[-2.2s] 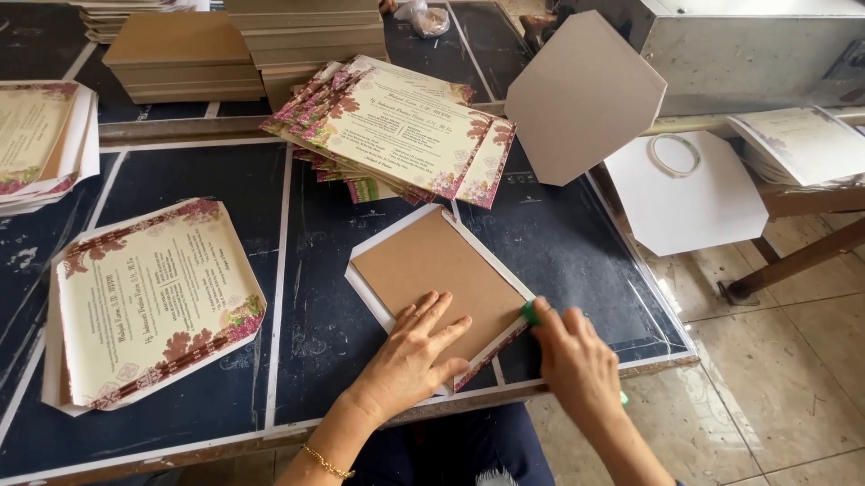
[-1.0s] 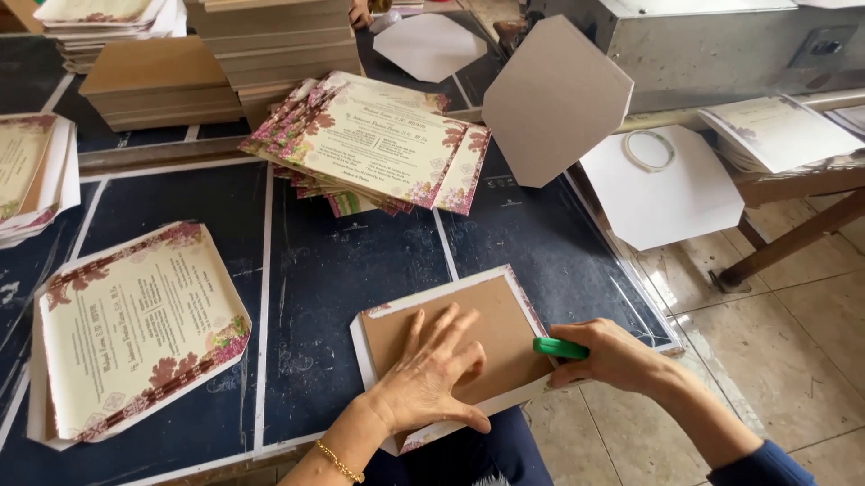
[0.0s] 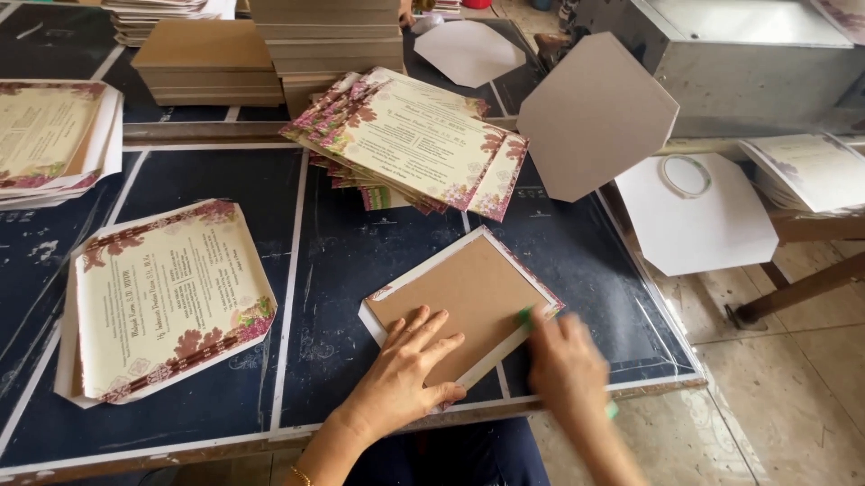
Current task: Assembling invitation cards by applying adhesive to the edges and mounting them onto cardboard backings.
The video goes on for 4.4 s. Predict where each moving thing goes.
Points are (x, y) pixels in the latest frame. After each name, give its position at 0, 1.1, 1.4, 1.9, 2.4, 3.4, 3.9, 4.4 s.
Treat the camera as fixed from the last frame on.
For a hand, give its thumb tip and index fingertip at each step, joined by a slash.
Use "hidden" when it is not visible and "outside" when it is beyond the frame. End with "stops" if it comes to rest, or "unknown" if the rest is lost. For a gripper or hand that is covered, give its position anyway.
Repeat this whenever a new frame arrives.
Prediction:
floral invitation card with cardboard backing: (462, 313) (506, 344) (508, 347) (501, 332) (485, 295) (476, 303) (506, 357) (437, 346)
green plastic folding tool: (566, 362) (613, 429) (607, 432) (608, 387) (582, 401) (587, 362) (660, 365) (454, 388)
left hand: (464, 389)/(464, 335) (441, 393)/(454, 365) (466, 427)/(471, 382) (500, 435)/(476, 397) (511, 368)/(513, 327) (446, 347)/(494, 330) (525, 429)/(535, 409) (375, 409)/(350, 333)
right hand: (540, 347)/(534, 313) (585, 427)/(578, 390) (568, 431)/(577, 389) (570, 406)/(582, 385) (580, 374)/(554, 347) (561, 352)/(554, 322) (637, 352)/(645, 328) (451, 395)/(413, 351)

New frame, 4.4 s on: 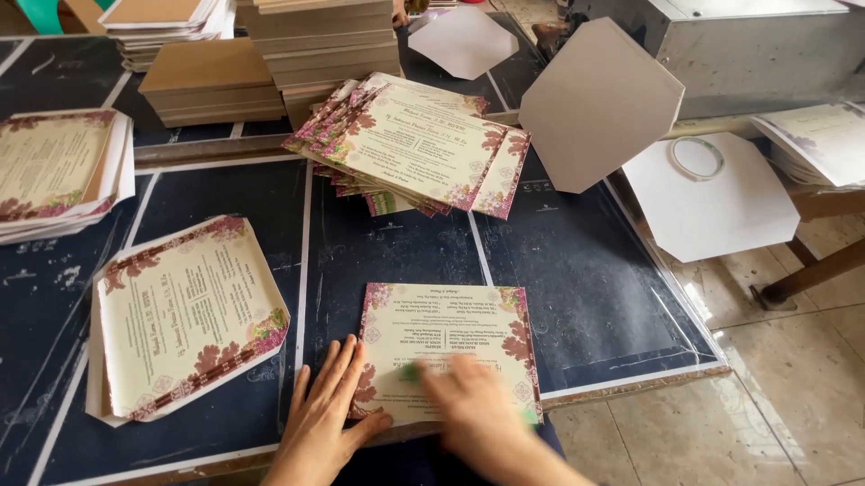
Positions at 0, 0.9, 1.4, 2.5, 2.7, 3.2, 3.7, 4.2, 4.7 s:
floral invitation card with cardboard backing: (447, 352) (449, 356) (448, 257) (403, 190) stops
floral invitation card with cardboard backing: (192, 317) (192, 317) (192, 317) (397, 361) (412, 341) (456, 374) (470, 374) (451, 320) (466, 359)
green plastic folding tool: (468, 393) (564, 312) (592, 292) (630, 330) (662, 344) (658, 344) (653, 344) (577, 370) (598, 394)
left hand: (390, 417)/(361, 343) (454, 386)/(442, 285) (400, 235)/(395, 253) (347, 325)/(332, 337) (368, 284)/(357, 297) (399, 297)/(414, 294) (491, 434)/(494, 397) (508, 357)/(483, 336) (524, 388)/(522, 385)
right hand: (465, 399)/(425, 358) (531, 312)/(528, 297) (558, 278)/(562, 257) (597, 309)/(599, 284) (628, 322)/(633, 297) (624, 321)/(629, 298) (622, 320)/(626, 297) (544, 359)/(536, 331) (578, 375)/(568, 353)

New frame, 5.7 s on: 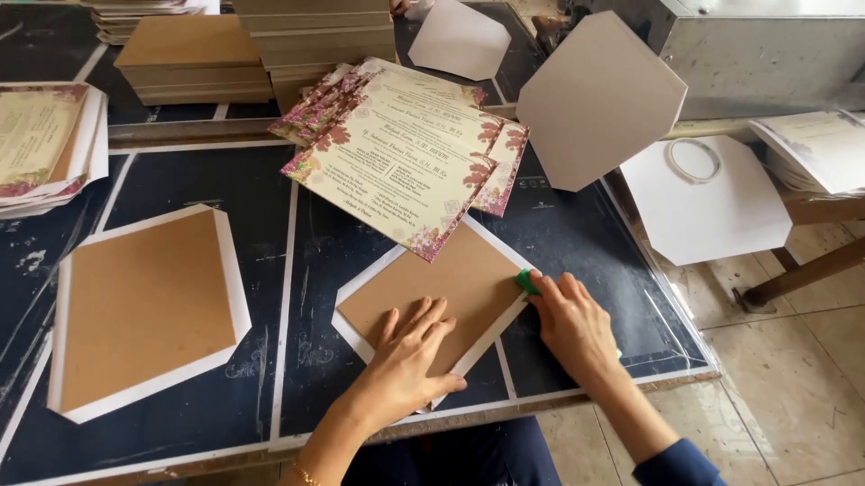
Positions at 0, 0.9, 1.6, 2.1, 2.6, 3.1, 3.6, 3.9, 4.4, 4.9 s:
floral invitation card with cardboard backing: (435, 308) (432, 297) (466, 346) (450, 293) (448, 301) (450, 304) (468, 339) (475, 355) (453, 320) (458, 311)
green plastic folding tool: (568, 315) (488, 398) (585, 416) (593, 349) (591, 362) (539, 399) (549, 441) (612, 396) (635, 333) (552, 388)
left hand: (466, 376)/(456, 313) (398, 332)/(438, 319) (480, 422)/(481, 414) (518, 349)/(500, 299) (481, 380)/(482, 321) (440, 345)/(470, 330) (433, 329)/(407, 296) (481, 428)/(475, 401) (510, 369)/(492, 307) (500, 368)/(492, 312)
right hand: (528, 300)/(523, 279) (480, 392)/(452, 340) (541, 426)/(547, 393) (571, 338)/(561, 310) (549, 346)/(546, 314) (527, 372)/(515, 332) (520, 420)/(522, 405) (569, 410)/(576, 379) (589, 324)/(599, 302) (524, 362)/(518, 330)

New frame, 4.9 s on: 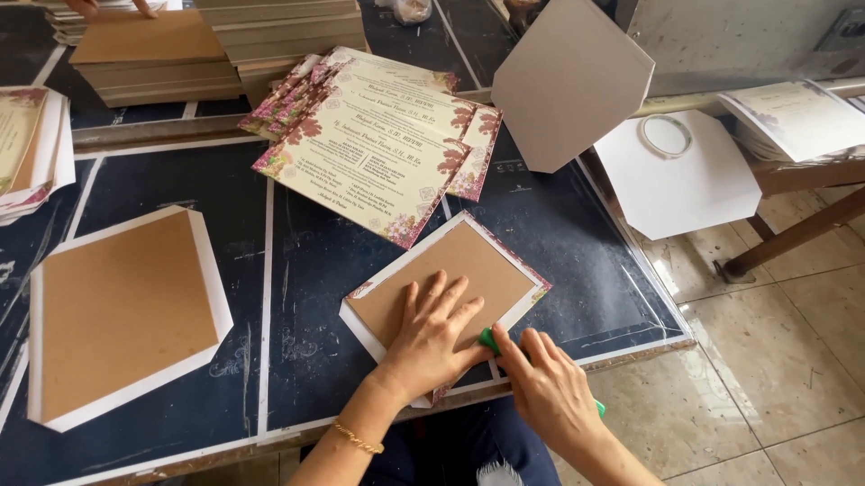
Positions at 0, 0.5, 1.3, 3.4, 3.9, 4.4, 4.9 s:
floral invitation card with cardboard backing: (445, 305) (443, 309) (482, 329) (456, 307) (456, 306) (443, 359) (440, 361)
green plastic folding tool: (541, 374) (527, 380) (582, 413) hidden hidden (491, 440) (517, 279)
left hand: (489, 358)/(479, 304) (436, 378)/(440, 331) (424, 390)/(432, 358) (504, 399)/(510, 363) (466, 385)/(468, 370) (387, 449)/(395, 429) (396, 427)/(372, 454)
right hand: (512, 351)/(504, 320) (491, 365)/(487, 331) (545, 407)/(543, 384) unknown

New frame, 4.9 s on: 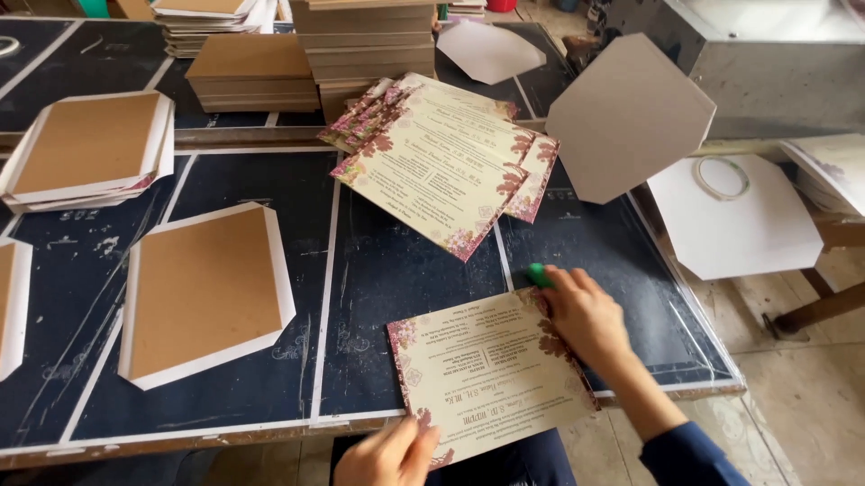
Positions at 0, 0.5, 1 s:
floral invitation card with cardboard backing: (489, 374) (497, 374) (486, 213)
green plastic folding tool: (568, 305) (624, 300) (627, 306)
left hand: (442, 431)/(418, 454) (485, 393)/(470, 290) (427, 215)/(417, 252)
right hand: (546, 294)/(545, 270) (588, 288)/(581, 266) (601, 257)/(591, 248)

